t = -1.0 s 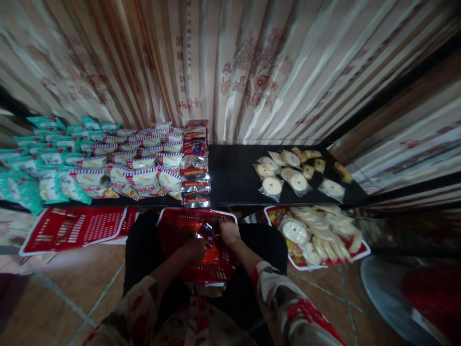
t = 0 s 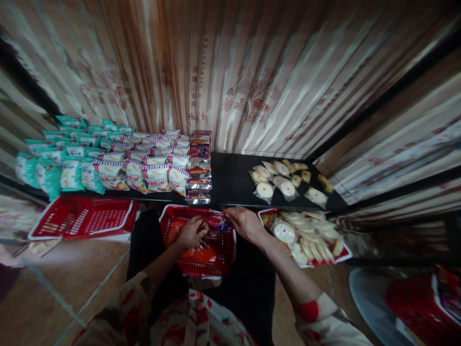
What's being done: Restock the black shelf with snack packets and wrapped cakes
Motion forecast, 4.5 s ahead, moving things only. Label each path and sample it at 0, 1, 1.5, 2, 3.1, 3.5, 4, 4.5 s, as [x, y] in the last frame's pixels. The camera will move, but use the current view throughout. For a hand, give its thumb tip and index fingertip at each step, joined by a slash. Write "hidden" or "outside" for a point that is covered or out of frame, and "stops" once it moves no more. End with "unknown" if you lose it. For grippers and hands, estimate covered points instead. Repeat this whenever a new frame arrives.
red and silver foil snack packet: [216, 227] [220, 166] [208, 143] [204, 145] [202, 144] stops
left hand: [205, 232]/[205, 223] [212, 181]/[210, 165] [203, 148]/[209, 143] [199, 147]/[204, 146] [202, 153]/[205, 151] [220, 197]/[225, 198] unknown
right hand: [228, 214]/[224, 216] [227, 163]/[230, 168] [214, 137]/[213, 141] [212, 141]/[212, 139] [211, 142]/[209, 142] [224, 191]/[220, 190] [218, 222]/[216, 222] [218, 224]/[216, 222]

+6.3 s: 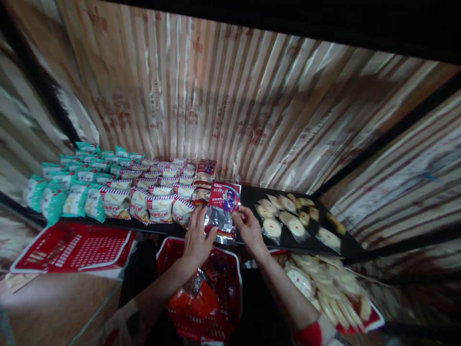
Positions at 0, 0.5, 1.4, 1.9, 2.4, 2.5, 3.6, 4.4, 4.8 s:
red and silver foil snack packet: [223, 210] [210, 187] [204, 182] [203, 180] stops
red and silver foil snack packet: [218, 271] [218, 271] [218, 271] [218, 271] [218, 271] [218, 271] [217, 270] [214, 274] [217, 252]
left hand: [212, 226]/[207, 208] [209, 213]/[211, 201] [204, 202]/[204, 194] [202, 202]/[202, 199] [201, 201]/[201, 198] [201, 201]/[201, 198] [214, 277]/[219, 273] [206, 284]/[205, 279] [211, 264]/[209, 264]
right hand: [233, 212]/[235, 210] [217, 185]/[219, 183] [212, 182]/[214, 180] [198, 184]/[198, 182] [197, 185]/[196, 184] [197, 185]/[196, 184] [220, 270]/[216, 266] [221, 265]/[223, 276] [243, 241]/[241, 233]

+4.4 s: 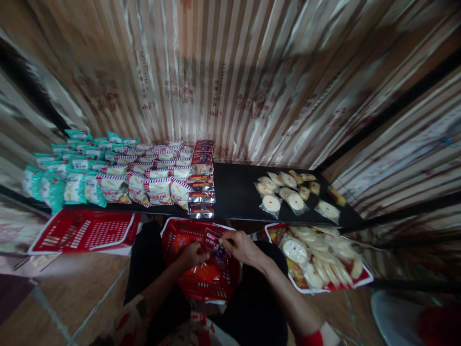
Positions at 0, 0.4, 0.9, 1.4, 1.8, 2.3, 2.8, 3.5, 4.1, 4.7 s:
red and silver foil snack packet: [215, 247] [217, 228] [223, 197] [206, 174] [202, 174] [200, 175] [201, 176] [202, 168] stops
left hand: [208, 256]/[207, 252] [211, 239]/[209, 239] [211, 211]/[209, 201] [200, 214]/[205, 201] [192, 209]/[196, 196] [195, 207]/[201, 195] [196, 201]/[203, 192] [197, 202]/[204, 189] stops
right hand: [221, 239]/[223, 249] [241, 216]/[240, 210] [227, 205]/[229, 200] [209, 173]/[214, 166] [206, 173]/[214, 160] [204, 172]/[207, 165] [206, 170]/[208, 167] [207, 163]/[206, 161] [201, 163]/[201, 161] [194, 168]/[195, 167]

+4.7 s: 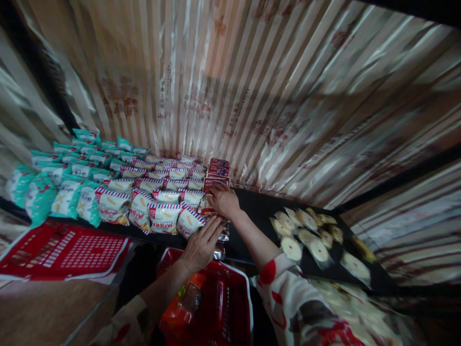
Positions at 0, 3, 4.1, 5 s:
orange snack packet: [186, 304] [194, 300] [246, 281] [246, 202]
right hand: [209, 195]/[209, 192] [200, 328]/[189, 323] [264, 287]/[260, 282] [256, 203]/[255, 203]

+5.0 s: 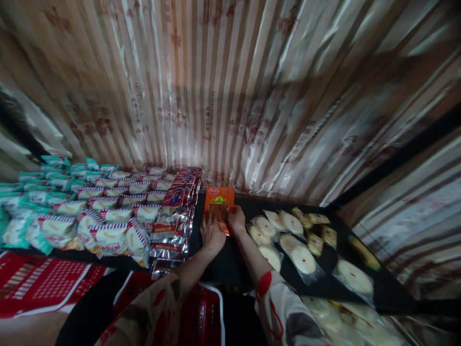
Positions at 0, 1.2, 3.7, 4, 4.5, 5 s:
orange snack packet: [218, 209] [212, 201] [212, 196] stops
orange snack packet: hidden hidden outside outside outside [205, 309]
right hand: [229, 209]/[229, 208] [221, 207]/[221, 202] outside/[179, 340] outside outside outside

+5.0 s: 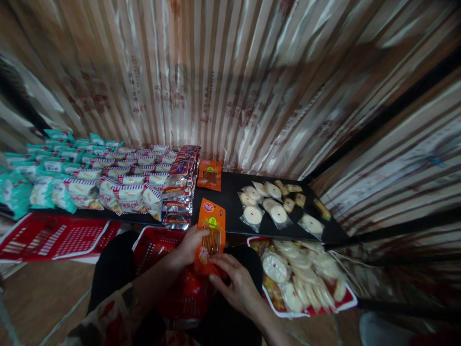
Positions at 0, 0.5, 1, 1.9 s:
orange snack packet: [210, 237] [221, 218] [217, 185] [211, 178]
left hand: [213, 233]/[212, 227] [218, 209]/[217, 204] [226, 201]/[221, 190] [213, 189]/[215, 186]
right hand: [214, 272]/[208, 262] [233, 215]/[232, 210] [226, 188]/[226, 184] [219, 177]/[220, 176]

